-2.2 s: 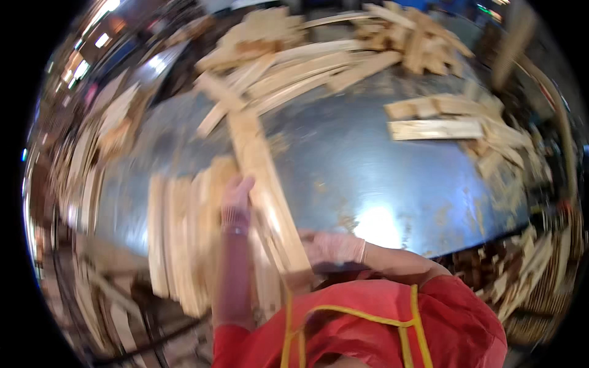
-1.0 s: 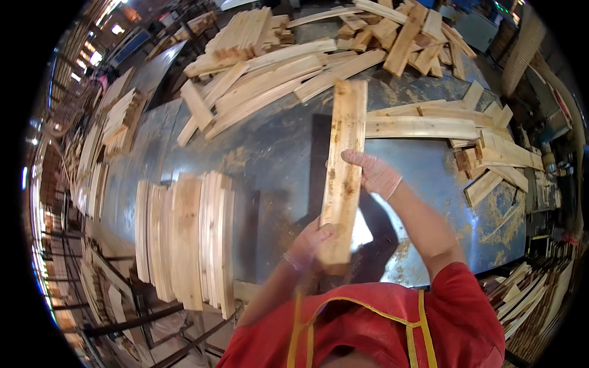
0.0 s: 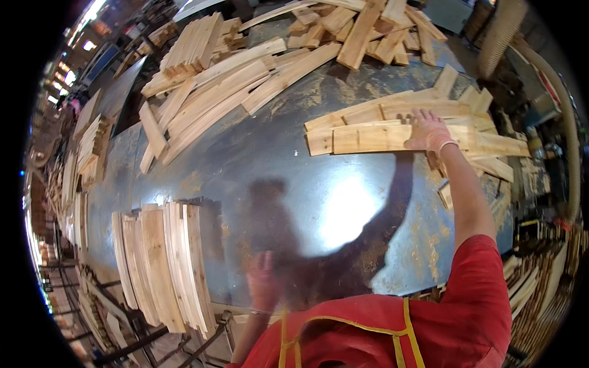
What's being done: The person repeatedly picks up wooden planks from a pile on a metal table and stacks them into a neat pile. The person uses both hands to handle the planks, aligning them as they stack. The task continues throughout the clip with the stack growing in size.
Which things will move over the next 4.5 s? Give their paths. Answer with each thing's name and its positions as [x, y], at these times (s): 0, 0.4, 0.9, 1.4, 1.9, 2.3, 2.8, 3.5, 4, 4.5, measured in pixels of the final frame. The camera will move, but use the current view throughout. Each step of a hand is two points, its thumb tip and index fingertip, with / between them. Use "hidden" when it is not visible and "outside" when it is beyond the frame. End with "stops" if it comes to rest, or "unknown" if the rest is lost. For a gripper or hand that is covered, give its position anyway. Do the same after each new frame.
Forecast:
pale pine plank: [400, 138] [338, 208] [228, 260] [203, 273] [203, 273] [203, 273] hidden hidden hidden hidden
pale plank with small knots: [322, 142] [322, 142] [322, 142] [322, 142] [327, 177] [312, 225] [296, 235] [279, 229] [248, 238] [217, 272]
knotty tan wooden plank: hidden [468, 169] [468, 169] [432, 195] [317, 242] [273, 268] [206, 275] [209, 276] [209, 276] hidden
golden wooden plank: hidden hidden hidden hidden [442, 135] [442, 135] [442, 135] [377, 133] [323, 218] [256, 244]
left hand: [277, 274]/[267, 254] [319, 274]/[307, 251] [243, 282]/[242, 273] [231, 269]/[210, 255] [321, 255]/[308, 228] [282, 294]/[284, 280] [219, 290]/[202, 278] [279, 271]/[276, 266] [256, 283]/[252, 277] [226, 313]/[225, 299]
right hand: [409, 147]/[414, 111] [370, 210]/[367, 193] [285, 262]/[286, 245] [430, 188]/[430, 191] [357, 205]/[352, 180] [335, 217]/[337, 183] [302, 265]/[303, 231] [380, 156]/[374, 122] [319, 232]/[313, 228] [247, 269]/[251, 265]

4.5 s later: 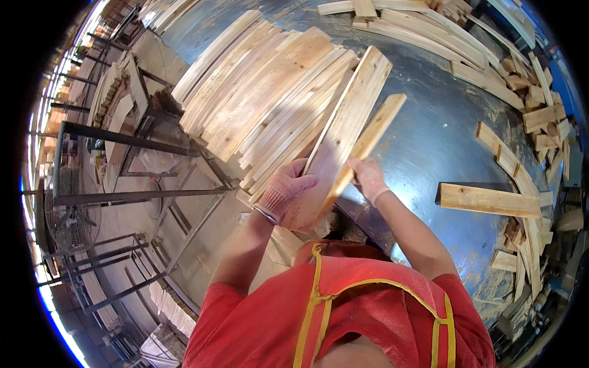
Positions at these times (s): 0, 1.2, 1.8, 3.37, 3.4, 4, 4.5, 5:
pale plank with small knots: [341, 138] [325, 132] [325, 132] hidden hidden hidden hidden hidden
golden wooden plank: [362, 152] [424, 144] [337, 138] hidden hidden hidden hidden hidden
yellowish pine plank: [488, 200] [521, 184] [430, 188] [352, 116] [344, 109] [331, 135] [331, 135] hidden
pale wooden plank: hidden hidden hidden [344, 160] [333, 150] [329, 144] stops
tan wooden plank: hidden hidden hidden [496, 170] [496, 170] [496, 170] [528, 194] [474, 181]
pale wooden plank: hidden hidden hidden hidden hidden [485, 162] [485, 162] [502, 179]
left hand: [316, 180]/[320, 166] [394, 173]/[391, 155] [303, 184]/[302, 161] [301, 174]/[307, 145] [294, 168]/[297, 137] [239, 107]/[236, 88] [370, 224]/[378, 196] [427, 211]/[425, 204]
right hand: [348, 162]/[349, 163] [498, 185]/[503, 162] [437, 168]/[429, 169] [334, 178]/[345, 154] [327, 175]/[335, 152] [436, 178]/[445, 164] [498, 186]/[504, 168] [485, 176]/[496, 158]

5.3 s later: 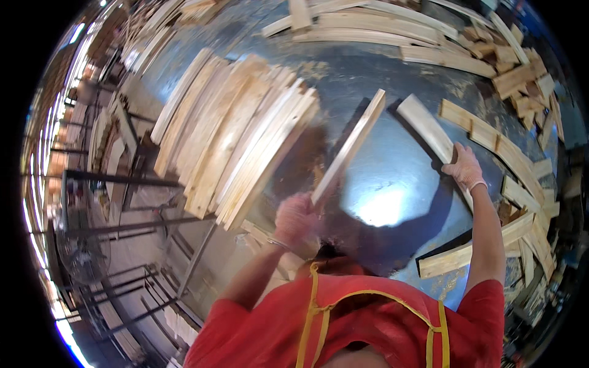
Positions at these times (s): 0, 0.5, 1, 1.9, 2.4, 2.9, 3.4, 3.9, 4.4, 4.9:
tan wooden plank: [346, 153] [273, 164] [277, 166] hidden hidden hidden hidden hidden hidden hidden
pale wooden plank: [440, 145] [293, 160] [285, 175] [285, 175] hidden hidden hidden hidden hidden hidden
light pine plank: [477, 247] [477, 247] [452, 242] [367, 193] [282, 168] [287, 171] [287, 171] hidden hidden hidden
yellowish wooden plank: hidden hidden [503, 200] [426, 190] [292, 170] [292, 177] [292, 177] [292, 177] hidden hidden
orange-brown wooden plank: hidden hidden hidden hidden hidden [495, 131] [481, 115] [380, 112] [297, 174] [296, 180]
knotty pine plank: hidden hidden hidden hidden hidden [536, 223] [536, 223] [536, 223] [384, 222] [388, 194]
yellow pine plank: hidden hidden hidden hidden hidden hidden hidden hidden [521, 204] [510, 188]
left hand: [317, 214]/[317, 200] [271, 211]/[258, 187] [312, 219]/[310, 190] [345, 244]/[348, 228] [279, 210]/[269, 190] [337, 228]/[333, 200] [335, 230]/[328, 203] [358, 216]/[337, 171] [279, 214]/[278, 196] [348, 258]/[344, 224]
right hand: [446, 165]/[455, 143] [292, 172]/[298, 175] [461, 231]/[469, 234] [433, 173]/[420, 173] [295, 181]/[297, 180] [462, 151]/[472, 139] [475, 159]/[492, 152] [382, 192]/[389, 185] [404, 225]/[419, 203] [487, 183]/[494, 160]

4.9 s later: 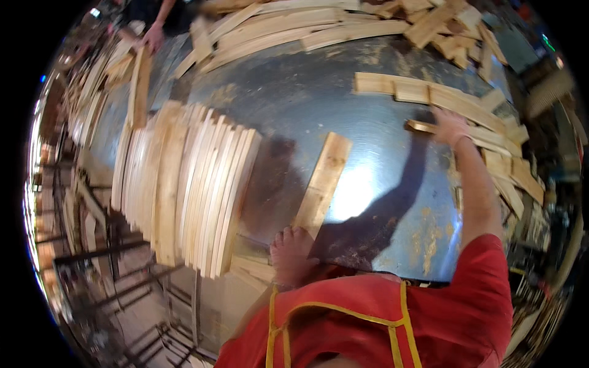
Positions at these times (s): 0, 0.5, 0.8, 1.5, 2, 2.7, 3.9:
knotty pine plank: [320, 189] [289, 185] [237, 217] [234, 216] [234, 216] hidden hidden
yellow pine plank: [456, 134] [370, 119] [297, 204] [226, 229] [230, 225] [233, 220] hidden
bunch of pale planks: hidden hidden hidden [226, 209] [226, 209] [226, 209] [254, 191]
left hand: [313, 260]/[296, 229] [299, 247]/[294, 229] [236, 250]/[219, 240] [177, 261]/[195, 255] [200, 228]/[208, 216] [131, 208]/[129, 206] [246, 192]/[237, 187]
right hand: [432, 138]/[432, 112] [390, 124]/[388, 106] [315, 152]/[318, 155] [254, 213]/[256, 204] [254, 216]/[260, 205] [253, 215]/[268, 192] [268, 184]/[283, 178]

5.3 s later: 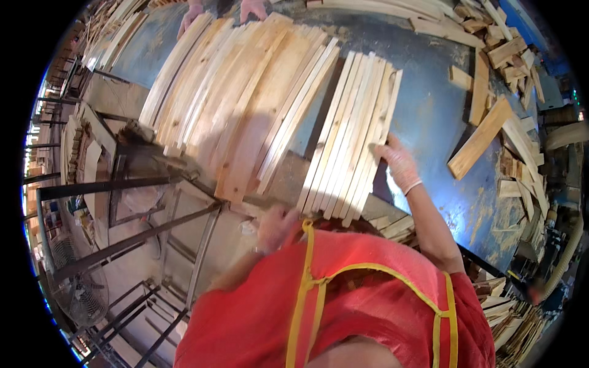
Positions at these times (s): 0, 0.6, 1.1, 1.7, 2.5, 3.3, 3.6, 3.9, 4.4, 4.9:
bunch of pale planks: [352, 138] [333, 114] stops
golden-brown wooden plank: [480, 138] [480, 127] [375, 127] [365, 139] [362, 131] [349, 132] [349, 131] [347, 134] [350, 137] [345, 128]
pale plank with dark streaks: hidden hidden [437, 137] [380, 147] [402, 109] [390, 132] [389, 133] [391, 134] [397, 136] [432, 114]
left hand: [297, 212]/[292, 217] [337, 196]/[325, 173] [349, 180]/[354, 159] [353, 202]/[326, 177] [369, 191]/[354, 158] [356, 177]/[349, 154] [345, 169]/[340, 145] [346, 175]/[344, 145] [331, 160]/[327, 129] [329, 184]/[332, 160]
right hand: [374, 146]/[374, 134] [451, 132]/[469, 126] [430, 151]/[439, 138] [372, 138]/[371, 137] [381, 136]/[370, 127] [387, 142]/[393, 127] [379, 143]/[396, 125] [385, 142]/[396, 125] [396, 144]/[398, 130] [441, 159]/[446, 137]

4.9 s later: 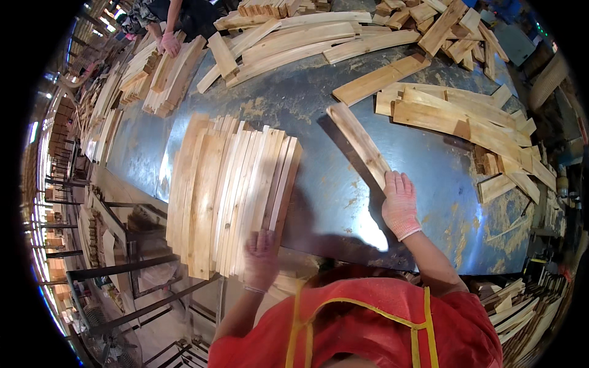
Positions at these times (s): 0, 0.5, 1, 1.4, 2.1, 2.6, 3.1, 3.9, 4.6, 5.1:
pale plank with dark streaks: [366, 155] [394, 185] [502, 308] [504, 341] hidden hidden hidden hidden hidden hidden
pale pinkish wooden plank: hidden hidden [528, 183] [528, 183] [411, 111] [338, 191] [292, 204] [285, 208] stops
light yellow wooden plank: hidden hidden hidden hidden hidden [487, 172] [470, 167] [401, 149] [293, 205] [293, 205]
pale wooden plank: hidden hidden hidden hidden hidden [454, 115] [454, 115] [458, 134] [304, 195] [301, 210]
golden wooden plank: hidden [427, 162] [427, 162] [427, 162] [427, 162] [427, 162] [427, 162] [427, 162] [427, 162] [423, 192]
left hand: [278, 253]/[274, 233] [273, 241]/[257, 224] [260, 217]/[256, 198] [321, 219]/[325, 194] [355, 238]/[350, 219] [336, 213]/[338, 209] [295, 236]/[284, 213] [388, 219]/[381, 198] [304, 258]/[291, 241] [360, 243]/[353, 209]
right hand: [390, 199]/[388, 174] [402, 228]/[418, 202] [483, 316]/[490, 317] [507, 340]/[511, 341] [444, 143]/[438, 116] [351, 241]/[344, 232] [455, 174]/[464, 171] [471, 163]/[471, 147] [298, 225]/[307, 218] [397, 203]/[389, 184]

